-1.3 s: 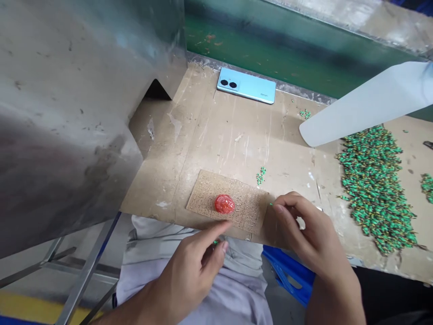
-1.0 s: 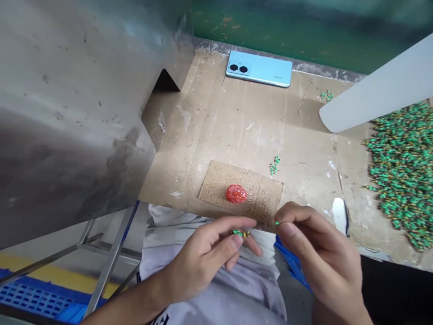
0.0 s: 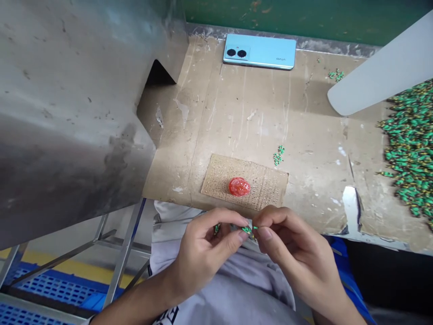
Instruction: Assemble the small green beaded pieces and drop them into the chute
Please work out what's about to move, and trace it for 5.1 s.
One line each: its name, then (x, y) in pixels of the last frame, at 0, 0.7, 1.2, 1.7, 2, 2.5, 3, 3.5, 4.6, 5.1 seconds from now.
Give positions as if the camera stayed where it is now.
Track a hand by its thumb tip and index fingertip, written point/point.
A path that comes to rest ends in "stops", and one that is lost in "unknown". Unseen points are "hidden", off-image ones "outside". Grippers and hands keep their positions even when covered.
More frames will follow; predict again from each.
tiny green bead cap: (255, 228) (257, 229) (254, 236) (255, 239) (254, 240) (253, 246) (254, 246) (256, 242) hidden (254, 234)
green and gold beaded piece: (248, 231) (247, 233) (252, 236) (253, 240) (252, 241) (251, 246) (252, 246) (253, 241) (252, 235) (251, 233)
green and gold beaded piece: (216, 229) (214, 227) hidden hidden hidden hidden hidden hidden (222, 233) (224, 235)
left hand: (245, 232)/(249, 229) (253, 235)/(245, 227) (260, 243)/(252, 239) (258, 242)/(257, 237) (256, 243)/(258, 241) (253, 243)/(253, 246) (249, 245)/(251, 249) (263, 253)/(255, 239) (250, 240)/(252, 238) (245, 226)/(259, 232)
right hand: (258, 227)/(257, 234) (259, 231)/(259, 236) (256, 234)/(257, 243) (255, 237)/(257, 248) (255, 237)/(259, 251) (251, 241)/(258, 257) (251, 255)/(253, 255) (260, 250)/(258, 251) (261, 248)/(252, 250) (260, 246)/(251, 249)

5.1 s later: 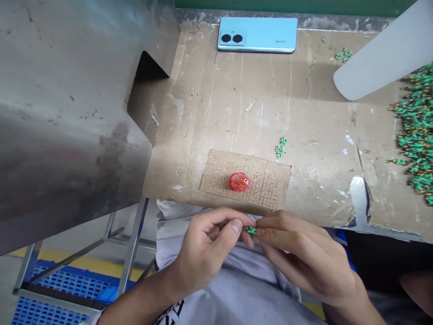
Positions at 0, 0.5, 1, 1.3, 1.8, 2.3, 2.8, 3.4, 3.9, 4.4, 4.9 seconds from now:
green and gold beaded piece: (224, 232) (225, 234) (242, 234) (247, 244) (245, 245) (235, 231) (238, 225) hidden hidden hidden hidden
tiny green bead cap: hidden hidden hidden hidden hidden (288, 154) (294, 150) (258, 219) (254, 200) (251, 183) (249, 185)
left hand: (245, 223)/(260, 229) (246, 228)/(262, 227) (256, 247)/(265, 229) (259, 256)/(260, 234) (256, 252)/(258, 248) (251, 237)/(257, 246) (254, 228)/(263, 234) (252, 222)/(255, 244) (245, 232)/(246, 252) (230, 213)/(243, 207) (231, 211)/(244, 198)
right hand: (261, 242)/(252, 246) (269, 241)/(257, 241) outside (398, 153)/(393, 147) (284, 151)/(280, 156) (294, 155)/(292, 161) (299, 155)/(296, 155) (271, 225)/(261, 226) (260, 232)/(250, 233) (259, 186)/(255, 191) (253, 186)/(255, 194)

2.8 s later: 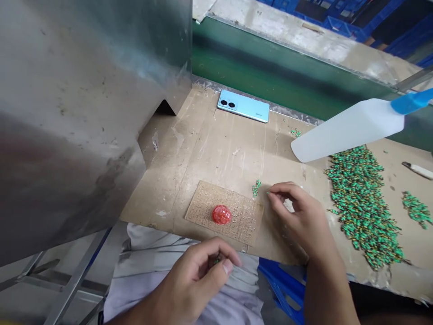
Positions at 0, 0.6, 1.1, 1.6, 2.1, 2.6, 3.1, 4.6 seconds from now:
tiny green bead cap: (268, 192) (237, 253) (235, 233) (234, 216) (231, 218) (231, 219) (230, 214) (260, 234)
left hand: (233, 262)/(240, 270) (231, 256)/(232, 280) (224, 266)/(223, 289) (212, 245)/(224, 239) (213, 243)/(225, 231) stops
right hand: (271, 197)/(269, 197) (248, 260)/(239, 260) (238, 267)/(229, 267) (240, 221)/(237, 225) (235, 219)/(236, 227) (235, 219)/(236, 227) (232, 217)/(235, 226) (267, 237)/(267, 246)

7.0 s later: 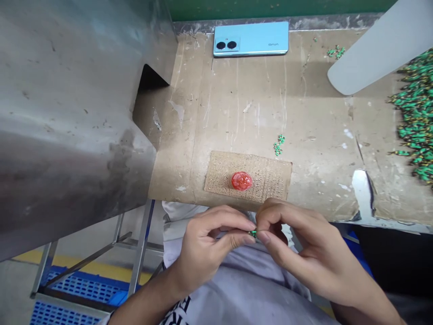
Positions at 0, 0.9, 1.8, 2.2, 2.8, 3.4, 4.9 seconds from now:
green and gold beaded piece: (252, 234) (257, 240) (259, 242) (258, 243) (259, 244) (260, 245) (259, 249)
tiny green bead cap: (256, 232) (259, 237) (259, 239) (259, 241) (260, 242) (262, 243) (262, 249)
left hand: (262, 242)/(259, 231) (268, 246)/(265, 238) (268, 248)/(262, 241) (266, 247)/(263, 242) (268, 252)/(262, 244) (269, 253)/(263, 247) (272, 269)/(259, 252)
right hand: (259, 233)/(263, 242) (260, 234)/(265, 245) (262, 237)/(264, 248) (262, 236)/(266, 247) (265, 239)/(269, 254) (264, 241)/(264, 252) (264, 252)/(263, 258)

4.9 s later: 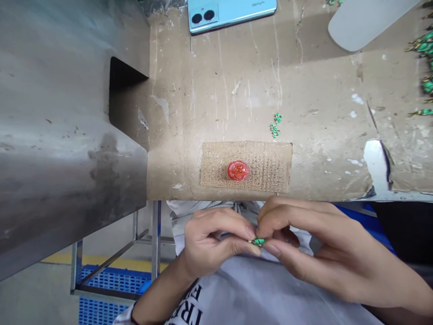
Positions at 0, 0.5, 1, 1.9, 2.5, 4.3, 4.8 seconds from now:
green and gold beaded piece: (258, 242) (258, 242) (259, 240) (254, 237) (255, 230) (254, 227) hidden
tiny green bead cap: (261, 241) (261, 242) (262, 240) (260, 233) (258, 229) (258, 228) hidden
left hand: (272, 262)/(257, 245) (258, 247)/(261, 245) (268, 251)/(269, 237) (251, 237)/(258, 247) (254, 236)/(257, 238) (259, 227)/(248, 230) (264, 240)/(261, 246)
right hand: (264, 244)/(263, 251) (262, 247)/(259, 248) (279, 248)/(263, 249) (274, 245)/(258, 250) (262, 236)/(260, 238) (271, 234)/(263, 237) outside

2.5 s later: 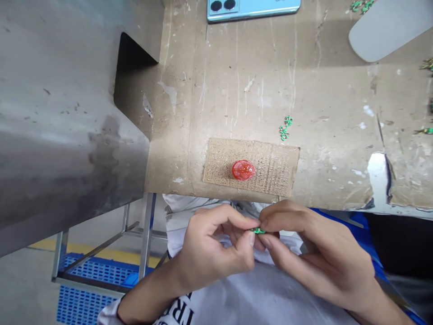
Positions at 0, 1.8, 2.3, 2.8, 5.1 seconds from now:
left hand: (256, 237)/(261, 239) (261, 228)/(252, 231) (265, 242)/(262, 248) (188, 232)/(187, 238) unknown
right hand: (264, 238)/(263, 240) (273, 237)/(267, 239) outside (317, 166)/(323, 154) unknown

